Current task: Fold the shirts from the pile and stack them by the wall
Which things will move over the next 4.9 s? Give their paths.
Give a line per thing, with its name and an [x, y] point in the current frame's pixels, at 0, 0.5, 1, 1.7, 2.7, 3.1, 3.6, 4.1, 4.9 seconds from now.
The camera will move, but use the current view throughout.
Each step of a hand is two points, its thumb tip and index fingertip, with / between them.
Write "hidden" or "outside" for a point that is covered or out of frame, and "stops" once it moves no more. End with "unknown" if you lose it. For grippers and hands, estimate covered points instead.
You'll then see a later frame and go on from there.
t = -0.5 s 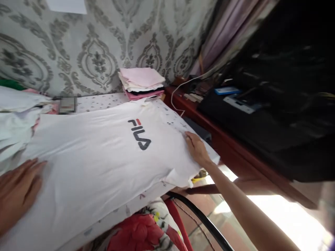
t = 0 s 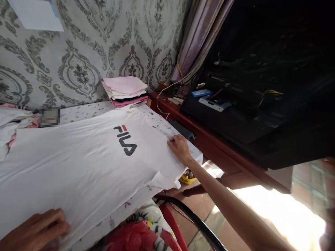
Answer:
white FILA T-shirt: [84, 171] [87, 163] [97, 155] [93, 160] [99, 160] [99, 156] [98, 159] [98, 164] [100, 163]
right hand: [170, 142]/[170, 143] [174, 145]/[175, 147] [175, 150]/[179, 156] [161, 147]/[158, 142] [125, 102]/[125, 104] [124, 100]/[128, 100] [138, 117]/[138, 114] [140, 124]/[141, 125] [141, 121]/[143, 125]

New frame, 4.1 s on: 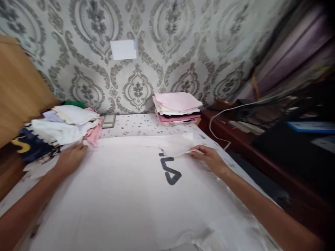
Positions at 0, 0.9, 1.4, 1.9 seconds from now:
right hand: [189, 151]/[190, 152] [194, 149]/[194, 153] [194, 134]/[195, 140] [190, 135]/[190, 137]

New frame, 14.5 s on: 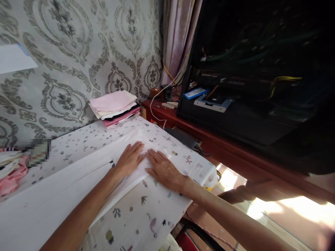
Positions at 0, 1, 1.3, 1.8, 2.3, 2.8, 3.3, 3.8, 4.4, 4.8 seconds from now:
white FILA T-shirt: [89, 183] [92, 185] [87, 188] [91, 185] [91, 187] [98, 182] [102, 178] [105, 175] [109, 172] [107, 177]
left hand: [144, 154]/[144, 146] [35, 220]/[43, 200] [8, 204]/[15, 191] outside [35, 172]/[38, 169] [70, 167]/[66, 170] [71, 164]/[70, 166] [74, 162]/[78, 157] [63, 202]/[60, 184] [35, 199]/[45, 187]
right hand: [147, 167]/[143, 154] [143, 173]/[139, 156] outside outside outside [50, 239]/[44, 247] [67, 224]/[55, 228] [83, 212]/[72, 213] [77, 183]/[72, 176] [80, 164]/[82, 152]

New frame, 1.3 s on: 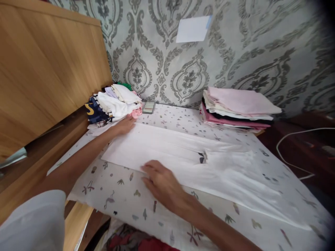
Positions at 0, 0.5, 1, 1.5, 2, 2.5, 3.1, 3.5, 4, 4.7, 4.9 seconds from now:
white FILA T-shirt: [181, 157] [182, 156] [194, 162] [195, 162] [199, 162] [200, 162] [206, 164] [196, 163] [195, 161] [179, 155] [180, 156]
left hand: [135, 125]/[137, 120] [130, 125]/[131, 123] [160, 119]/[159, 118] [175, 132]/[169, 131] [173, 129]/[171, 130] [175, 130]/[177, 128] [163, 150]/[161, 136] [156, 135]/[158, 132] [183, 197]/[185, 180] [132, 128]/[126, 128] [137, 135]/[133, 135]
right hand: [145, 175]/[142, 172] [110, 160]/[107, 153] [147, 166]/[147, 159] [161, 166]/[158, 167] [173, 169]/[167, 164] [182, 172]/[173, 165] [178, 147]/[174, 139] [176, 134]/[179, 126] [179, 131]/[177, 131] [156, 107]/[158, 105] [158, 110]/[158, 107]

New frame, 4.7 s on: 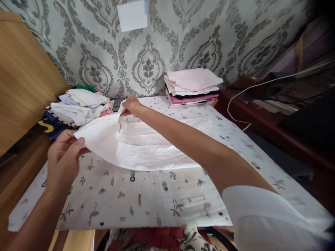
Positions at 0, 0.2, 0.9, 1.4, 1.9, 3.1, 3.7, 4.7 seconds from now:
white FILA T-shirt: [149, 145] [150, 145] [169, 146] [170, 146] [177, 144] [175, 144] [169, 149] [171, 146]
left hand: [87, 136]/[81, 137] [95, 142]/[92, 143] [153, 164]/[158, 162] [157, 171]/[158, 168] [147, 152]/[140, 138] [135, 139]/[134, 135] [129, 136]/[124, 131] [149, 121]/[149, 121]
right hand: [119, 105]/[120, 102] [122, 107]/[121, 104] [149, 120]/[150, 118] [154, 121]/[151, 121] [141, 133]/[143, 125] [160, 122]/[155, 119] [162, 130]/[158, 126] [156, 159]/[161, 159]

